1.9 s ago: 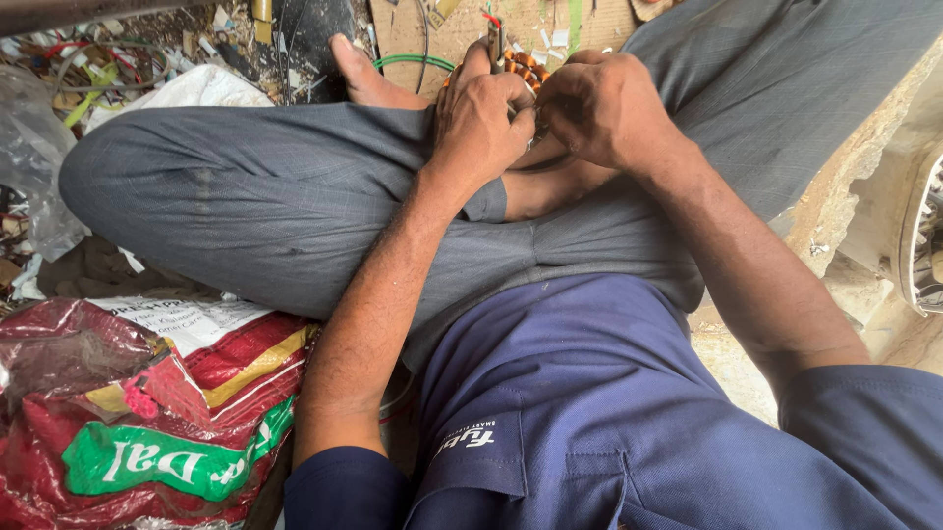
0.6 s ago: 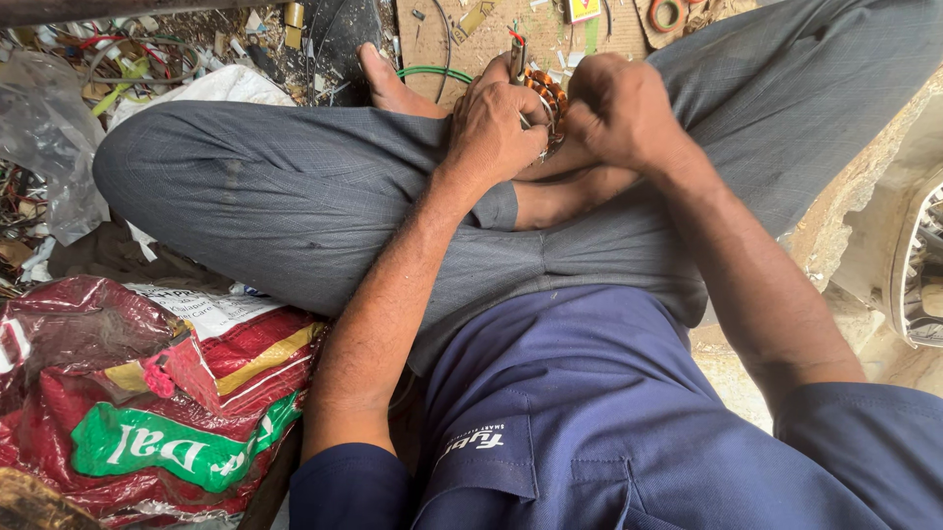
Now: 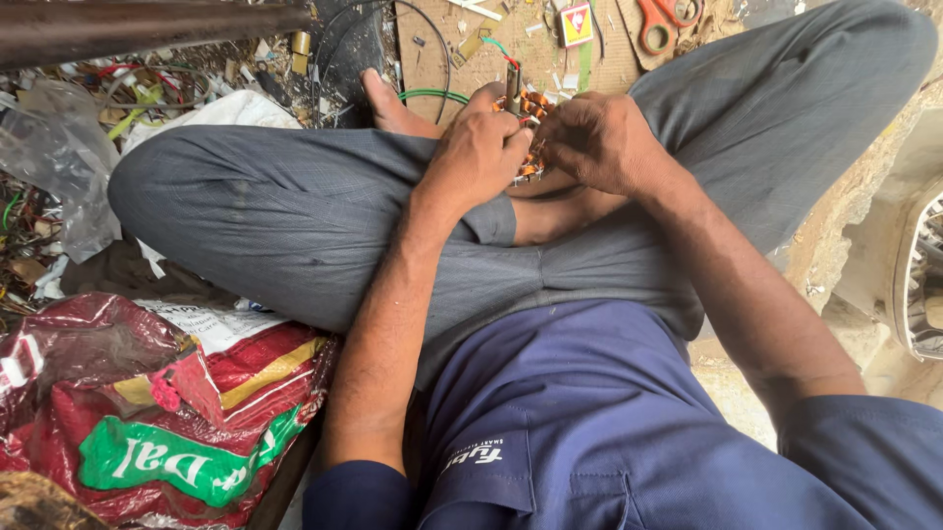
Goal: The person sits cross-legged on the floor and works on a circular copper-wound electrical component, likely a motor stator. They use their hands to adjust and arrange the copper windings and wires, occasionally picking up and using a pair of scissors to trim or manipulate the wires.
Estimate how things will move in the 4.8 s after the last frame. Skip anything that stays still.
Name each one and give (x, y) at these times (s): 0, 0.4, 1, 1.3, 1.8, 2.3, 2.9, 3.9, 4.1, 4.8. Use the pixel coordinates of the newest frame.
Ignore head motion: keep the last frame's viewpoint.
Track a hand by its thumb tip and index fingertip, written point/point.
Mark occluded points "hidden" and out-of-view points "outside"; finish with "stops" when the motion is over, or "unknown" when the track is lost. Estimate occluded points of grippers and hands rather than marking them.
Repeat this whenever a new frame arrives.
left hand: (528, 135)/(515, 137) (532, 150)/(528, 144) (529, 147)/(528, 144) (531, 147)/(529, 143) (527, 145)/(525, 140) (522, 137)/(523, 141) (528, 147)/(525, 143) (528, 144)/(521, 146) (529, 144)/(525, 145) (529, 155)/(532, 145)
right hand: (549, 153)/(546, 136) (553, 148)/(552, 133) (563, 138)/(561, 123) (559, 151)/(552, 136) (550, 145)/(553, 127) (576, 111)/(569, 101) (554, 143)/(556, 129) (555, 151)/(550, 131) (549, 146)/(546, 135) (552, 142)/(551, 131)

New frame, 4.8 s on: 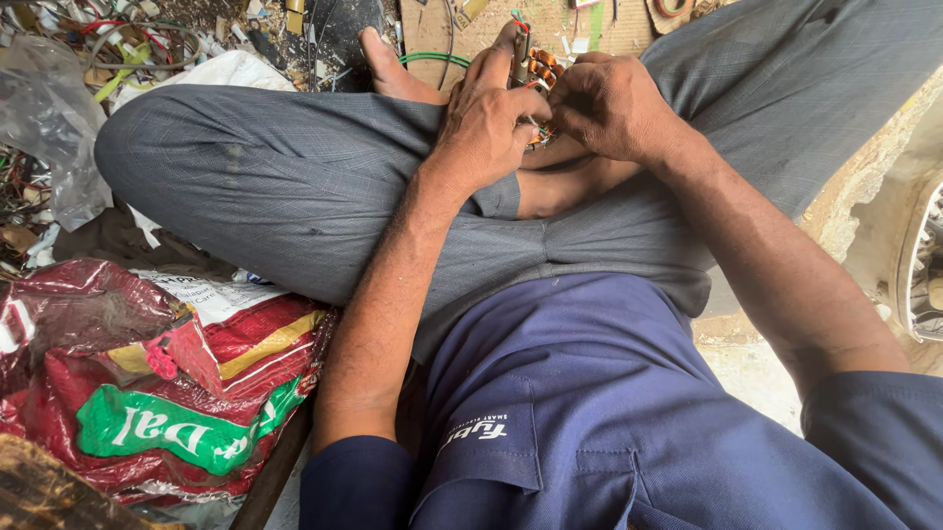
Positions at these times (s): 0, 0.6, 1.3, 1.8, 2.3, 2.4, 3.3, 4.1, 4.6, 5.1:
left hand: (534, 129)/(538, 119) (537, 94)/(528, 91) (542, 109)/(535, 100) (534, 102)/(527, 96) (534, 113)/(533, 102) (534, 115)/(536, 103) (529, 107)/(525, 116) (530, 114)/(523, 117) (528, 112)/(522, 113) (529, 110)/(526, 108)
right hand: (558, 116)/(558, 104) (557, 117)/(558, 94) (561, 100)/(563, 95) (556, 127)/(556, 105) (553, 124)/(547, 106) (555, 121)/(546, 105) (561, 102)/(557, 105) (552, 95)/(552, 108) (560, 114)/(551, 103) (569, 121)/(557, 99)

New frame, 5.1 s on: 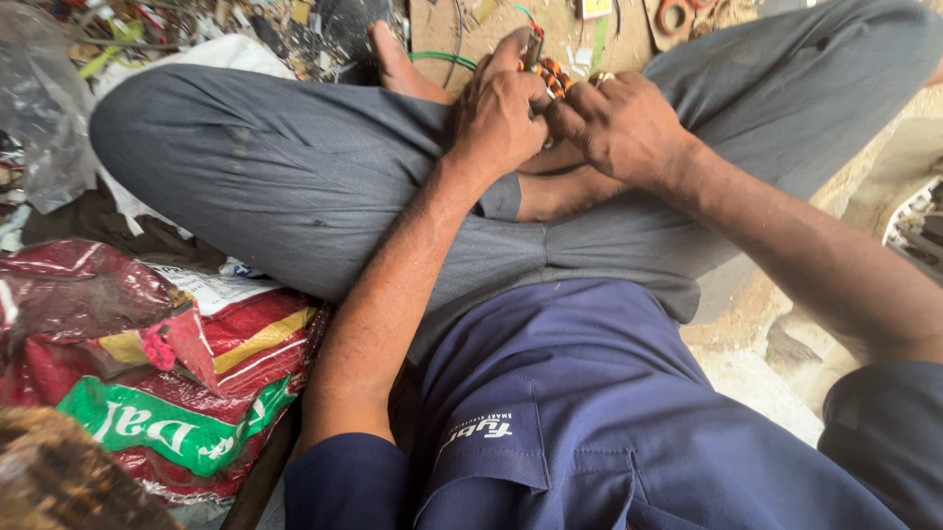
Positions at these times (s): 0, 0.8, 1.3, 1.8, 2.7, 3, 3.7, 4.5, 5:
left hand: (538, 116)/(535, 113) (538, 120)/(536, 117) (538, 119)/(535, 113) (534, 119)/(535, 113) (540, 119)/(540, 113) (539, 122)/(536, 115) (526, 100)/(532, 79) (543, 115)/(545, 108) (538, 113)/(539, 115)
right hand: (577, 129)/(568, 107) (567, 110)/(569, 95) (571, 121)/(566, 105) (571, 129)/(563, 110) (566, 105)/(574, 115) (573, 127)/(562, 104) (576, 134)/(580, 112) (561, 125)/(572, 114) (561, 104)/(578, 109)

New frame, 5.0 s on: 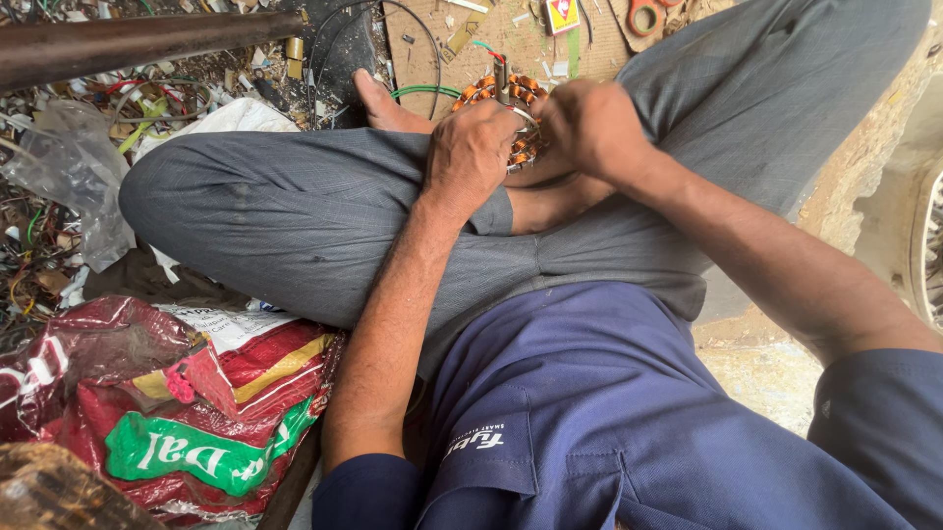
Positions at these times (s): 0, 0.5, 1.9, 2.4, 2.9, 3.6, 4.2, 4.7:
copper-wound motor stator with shaft: (501, 121) (517, 116) (525, 117) (525, 116) (523, 119) stops
left hand: (513, 126)/(515, 128) (518, 129)/(523, 118) (530, 128)/(541, 123) (528, 129)/(534, 128) (520, 122)/(523, 117) (502, 114)/(496, 113) (503, 104)/(488, 92) (486, 97)/(480, 79)
right hand: (539, 112)/(558, 115) (544, 146)/(532, 125) (542, 137)/(554, 131) (547, 138)/(553, 128) (545, 137)/(550, 127) (519, 131)/(516, 115) (524, 139)/(534, 100) (541, 118)/(549, 97)

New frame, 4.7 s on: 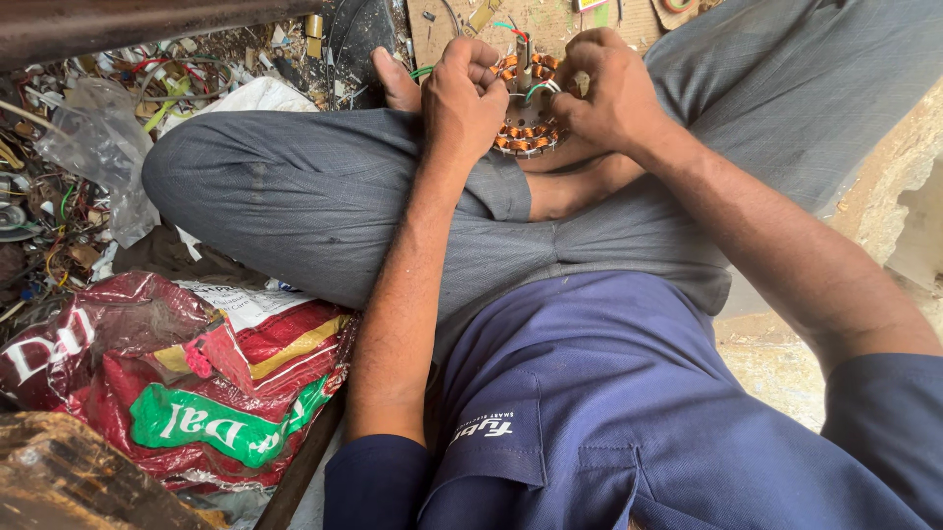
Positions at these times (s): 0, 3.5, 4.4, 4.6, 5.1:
short white insulating sleeve: hidden (508, 74) (556, 135) (568, 146) (587, 96)
left hand: (497, 78)/(490, 60) (501, 77)/(505, 63) (549, 131)/(545, 122) (557, 154)/(548, 150) (536, 120)/(540, 104)
right hand: (554, 100)/(562, 78) outside (562, 134)/(569, 123) (566, 164)/(565, 148) (577, 111)/(579, 80)

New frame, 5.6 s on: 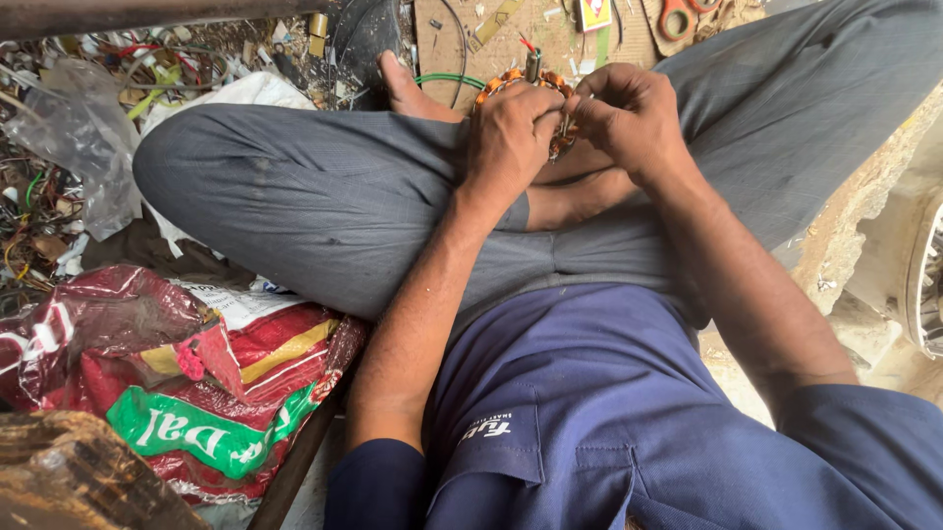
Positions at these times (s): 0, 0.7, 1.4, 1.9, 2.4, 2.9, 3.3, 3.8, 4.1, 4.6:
left hand: (558, 113)/(556, 106) (557, 109)/(555, 99) (557, 106)/(550, 105) (558, 105)/(551, 103) (556, 106)/(549, 104) (556, 105)/(547, 105) (555, 107)/(548, 106) (547, 106)/(548, 79) (528, 98)/(507, 73) (541, 101)/(515, 69)
right hand: (572, 104)/(579, 106) (566, 103)/(566, 88) (587, 80)/(590, 71) (586, 82)/(589, 73) (585, 83)/(588, 74) (587, 80)/(591, 71) (583, 83)/(586, 74) (572, 95)/(577, 91) (564, 95)/(572, 92) (572, 87)/(579, 85)

